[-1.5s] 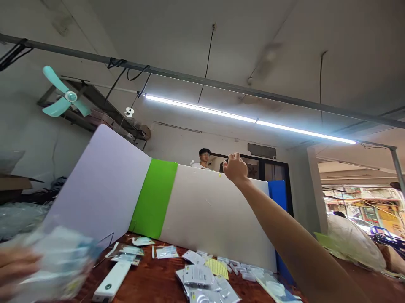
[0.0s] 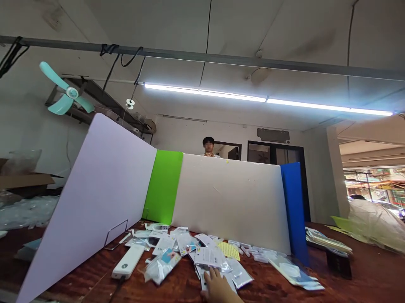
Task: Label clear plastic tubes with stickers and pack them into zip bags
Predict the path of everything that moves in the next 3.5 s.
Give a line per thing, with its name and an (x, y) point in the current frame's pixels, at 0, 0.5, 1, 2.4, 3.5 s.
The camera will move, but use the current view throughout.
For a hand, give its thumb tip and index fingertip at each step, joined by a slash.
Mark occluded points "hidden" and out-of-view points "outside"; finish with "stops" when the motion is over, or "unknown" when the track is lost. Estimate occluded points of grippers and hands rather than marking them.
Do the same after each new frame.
zip bags with white printed cards: (209, 276) (212, 285) (216, 263) (196, 298) hidden
right hand: (204, 293)/(203, 274) outside/(209, 273) (210, 272)/(217, 249) (198, 285)/(196, 296) unknown

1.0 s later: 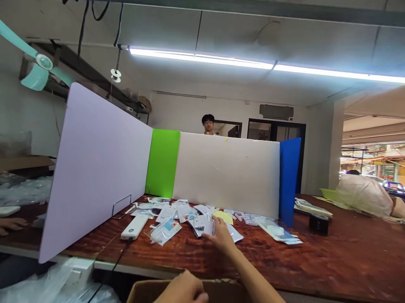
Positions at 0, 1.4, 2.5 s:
zip bags with white printed cards: (209, 226) (191, 252) hidden
left hand: (208, 292)/(205, 295) (178, 252)/(181, 244) (184, 267)/(179, 273)
right hand: (206, 233)/(212, 216) (194, 243)/(193, 250) unknown

